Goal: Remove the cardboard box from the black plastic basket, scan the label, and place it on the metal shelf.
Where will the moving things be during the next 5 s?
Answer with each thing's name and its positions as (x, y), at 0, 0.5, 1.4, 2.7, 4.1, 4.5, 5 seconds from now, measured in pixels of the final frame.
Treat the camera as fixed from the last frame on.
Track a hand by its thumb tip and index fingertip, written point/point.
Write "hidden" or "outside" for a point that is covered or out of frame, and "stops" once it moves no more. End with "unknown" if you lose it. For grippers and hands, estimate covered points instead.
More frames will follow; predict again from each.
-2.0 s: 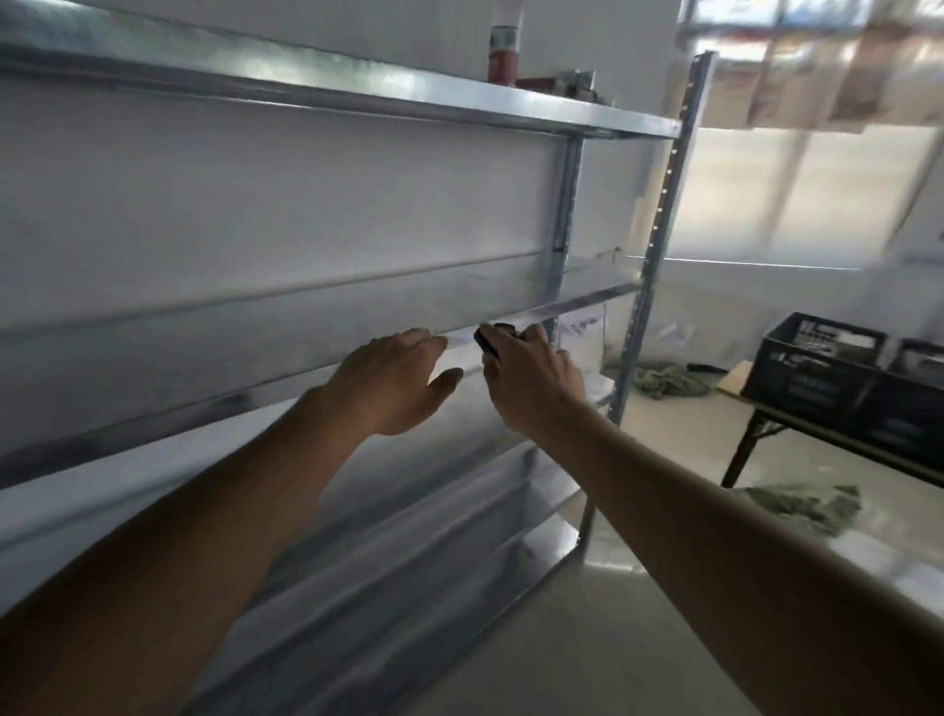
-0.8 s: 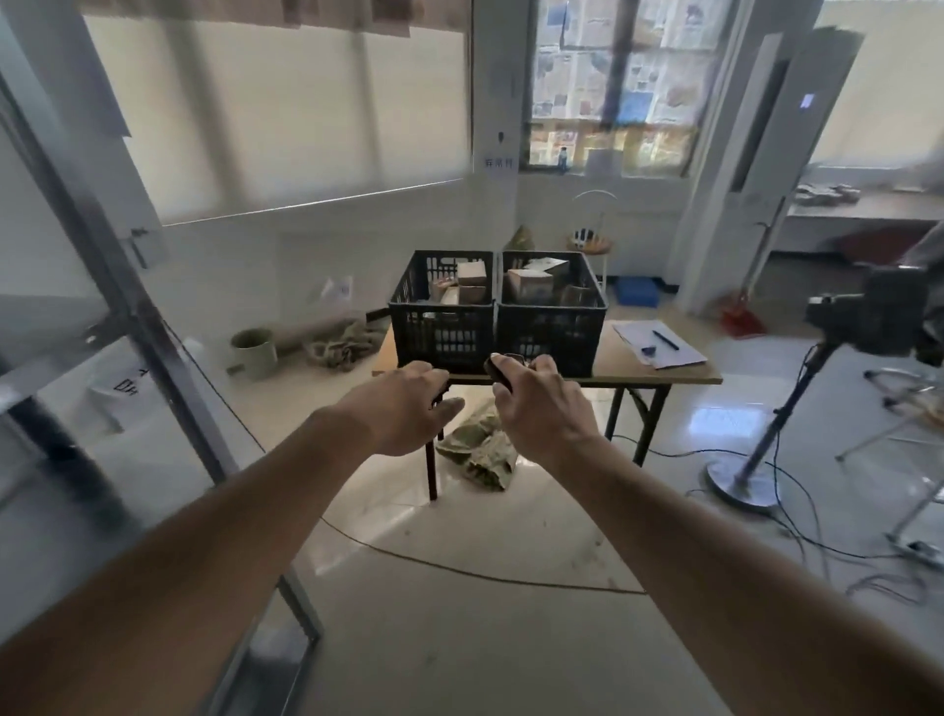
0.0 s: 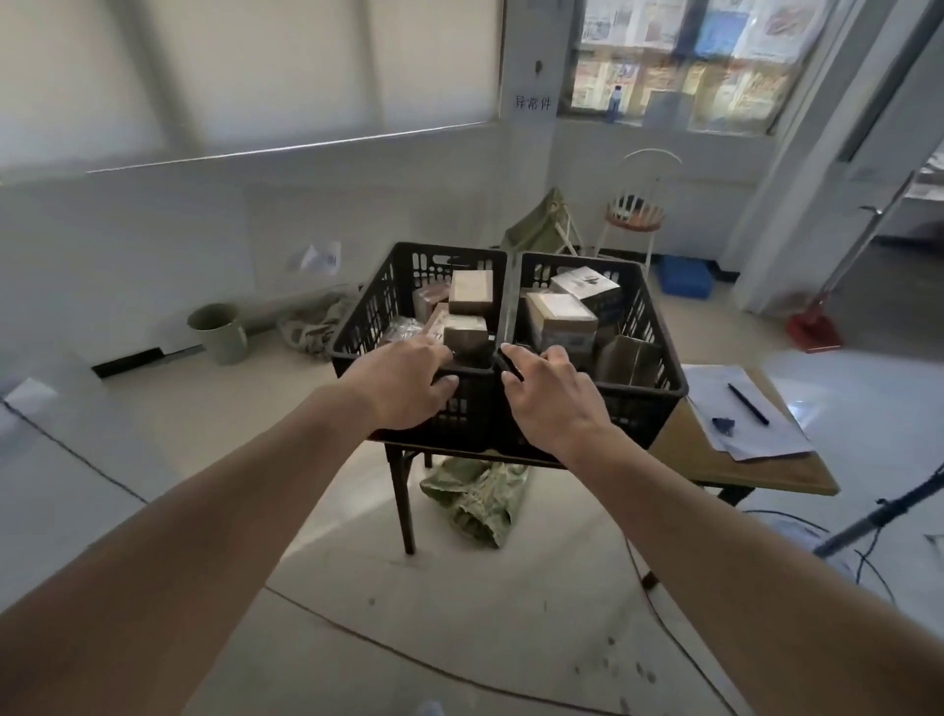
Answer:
black handheld barcode scanner: (509, 362) (507, 303) (499, 276) (484, 276) (457, 269) (451, 272) (449, 273)
small flat cardboard box with red-marked label: (466, 332) (466, 332) (474, 332) (434, 245) (415, 236) (410, 238) (409, 241)
left hand: (457, 376)/(450, 356) (471, 324)/(461, 325) (479, 331)/(451, 321) (413, 251)/(437, 217) (396, 236)/(416, 208) (389, 238)/(409, 211) (390, 244)/(407, 215)
right hand: (506, 368)/(504, 339) (505, 302)/(505, 289) (500, 275)/(493, 268) (488, 275)/(468, 269) (459, 270)/(443, 262) (453, 273)/(436, 263) (450, 274)/(433, 265)

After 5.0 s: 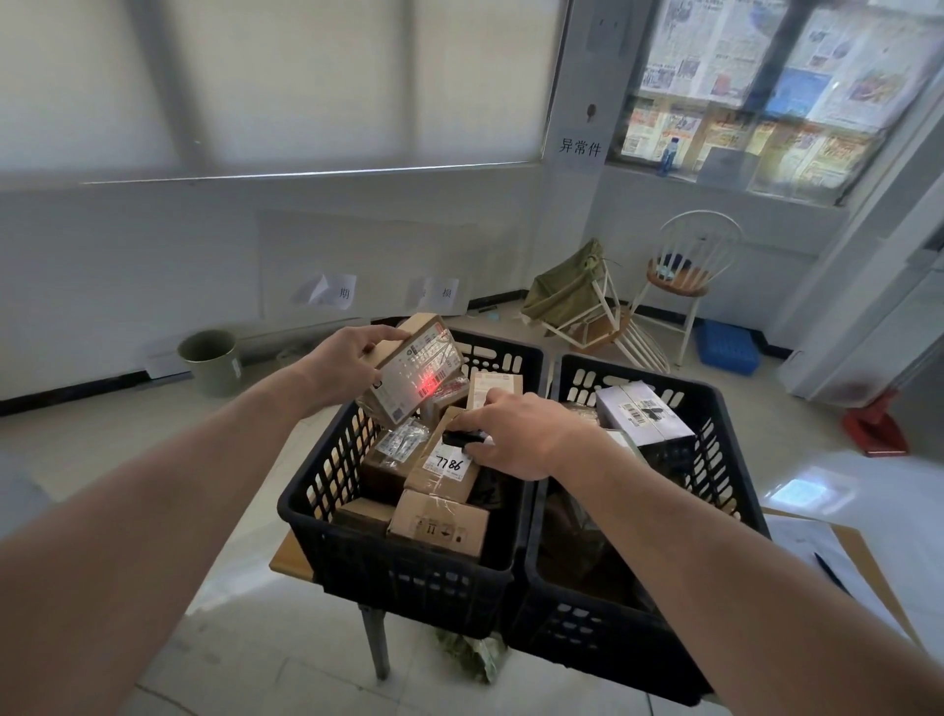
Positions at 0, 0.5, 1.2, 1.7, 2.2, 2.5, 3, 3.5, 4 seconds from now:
black handheld barcode scanner: (463, 437) (459, 445) (426, 343) (275, 691) hidden hidden hidden hidden hidden
small flat cardboard box with red-marked label: (413, 369) (409, 372) (372, 382) (7, 693) hidden hidden hidden hidden hidden
left hand: (384, 373)/(414, 332) (381, 381)/(411, 336) (344, 428)/(329, 330) outside unknown
right hand: (465, 445)/(442, 418) (460, 450)/(442, 420) (433, 345)/(425, 302) (116, 553)/(63, 462) unknown

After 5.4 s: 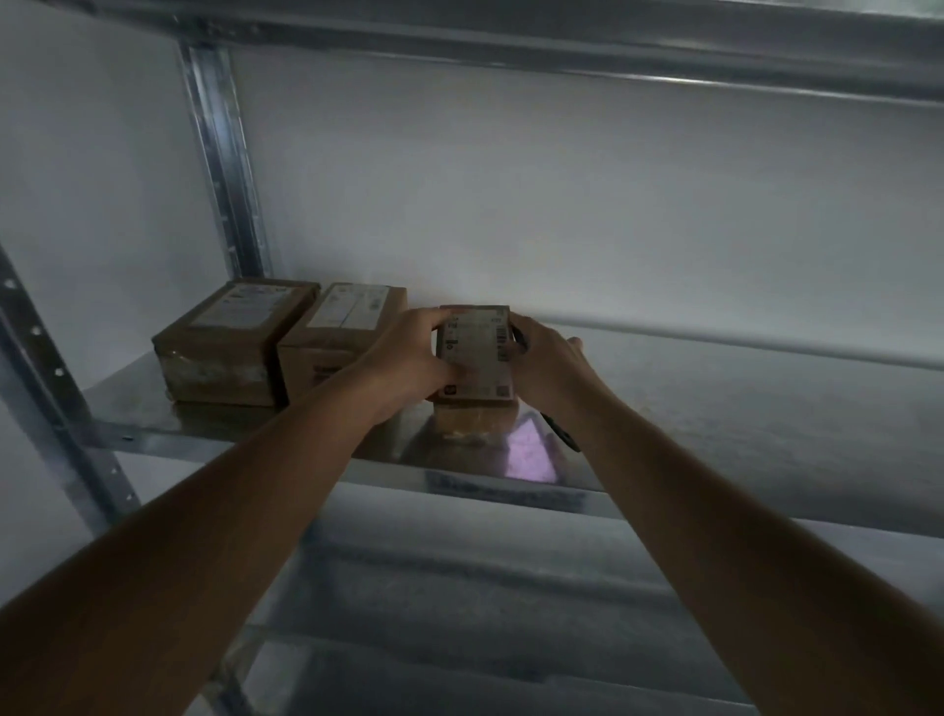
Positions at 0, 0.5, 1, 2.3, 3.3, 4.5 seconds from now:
left hand: (472, 371)/(480, 310) (463, 371)/(464, 347) (462, 356)/(460, 338) unknown
right hand: (529, 356)/(496, 317) (504, 360)/(489, 348) (522, 346)/(515, 318) unknown

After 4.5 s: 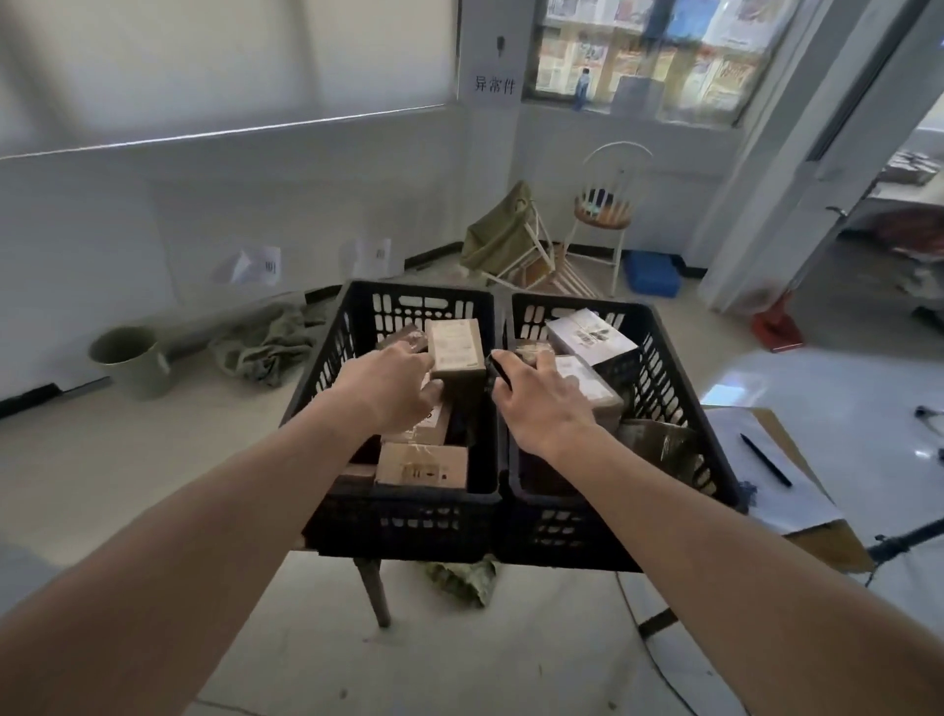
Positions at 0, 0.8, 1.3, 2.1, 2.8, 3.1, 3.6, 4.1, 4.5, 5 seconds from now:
black handheld barcode scanner: (500, 369) (481, 312) (496, 306) (462, 305) (458, 288) (456, 286) (433, 289) (433, 226) (394, 177) (216, 236)
cardboard box with beige QR-code label: (456, 351) (452, 350) (463, 349) (423, 297) (409, 262) (404, 255) (383, 253) (374, 225) (341, 221) (145, 347)
left hand: (443, 377)/(433, 358) (459, 362)/(434, 351) (465, 355)/(443, 335) (418, 322)/(406, 271) (397, 288)/(399, 232) (387, 282)/(390, 223) (370, 285)/(372, 216) (357, 261)/(344, 201) (331, 278)/(287, 194) (167, 425)/outside
right hand: (498, 374)/(497, 348) (488, 314)/(480, 302) (500, 307)/(493, 296) (465, 303)/(451, 293) (456, 288)/(436, 278) (454, 288)/(435, 278) (431, 286)/(411, 276) (435, 225)/(431, 207) (402, 184)/(390, 152) (242, 264)/(193, 188)

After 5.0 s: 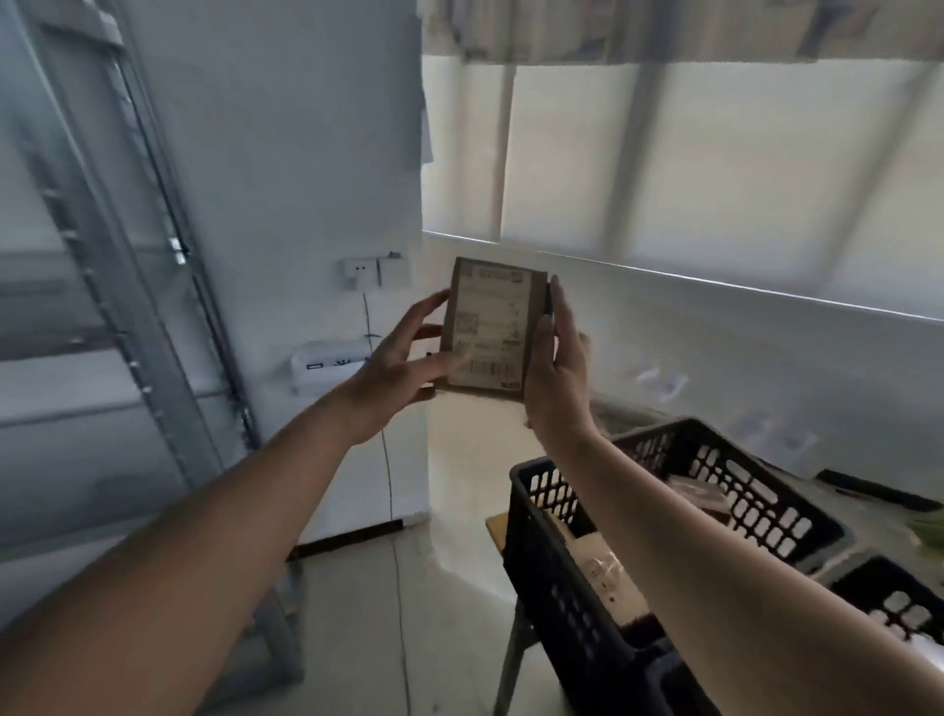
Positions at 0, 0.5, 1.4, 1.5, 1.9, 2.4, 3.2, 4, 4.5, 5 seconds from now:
black handheld barcode scanner: (550, 303) (106, 286) outside outside outside outside outside outside outside outside
cardboard box with beige QR-code label: (491, 328) outside outside outside outside hidden outside outside outside outside
left hand: (467, 350)/(456, 290) outside outside outside unknown
right hand: (548, 318)/(559, 281) (94, 327)/(98, 263) outside outside outside outside outside outside outside outside

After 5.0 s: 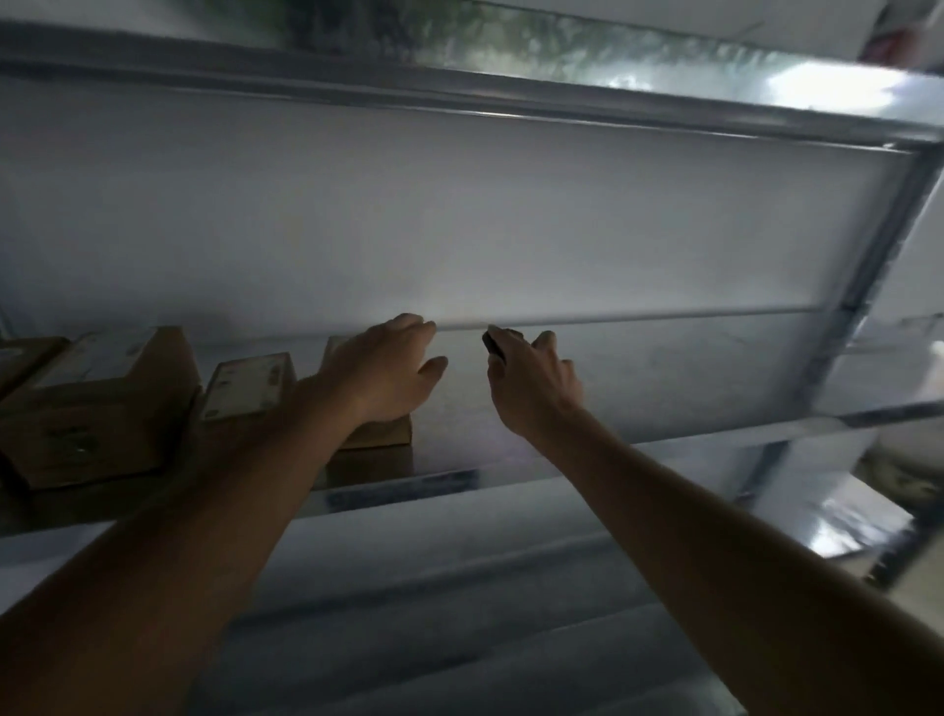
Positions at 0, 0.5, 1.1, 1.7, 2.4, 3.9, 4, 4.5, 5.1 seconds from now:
black handheld barcode scanner: (497, 343) (795, 426) outside outside outside outside outside outside outside
left hand: (445, 354)/(429, 330) (738, 444)/(709, 395) outside outside outside outside outside outside outside
right hand: (493, 353)/(492, 326) (798, 441)/(775, 416) outside outside outside outside outside outside outside

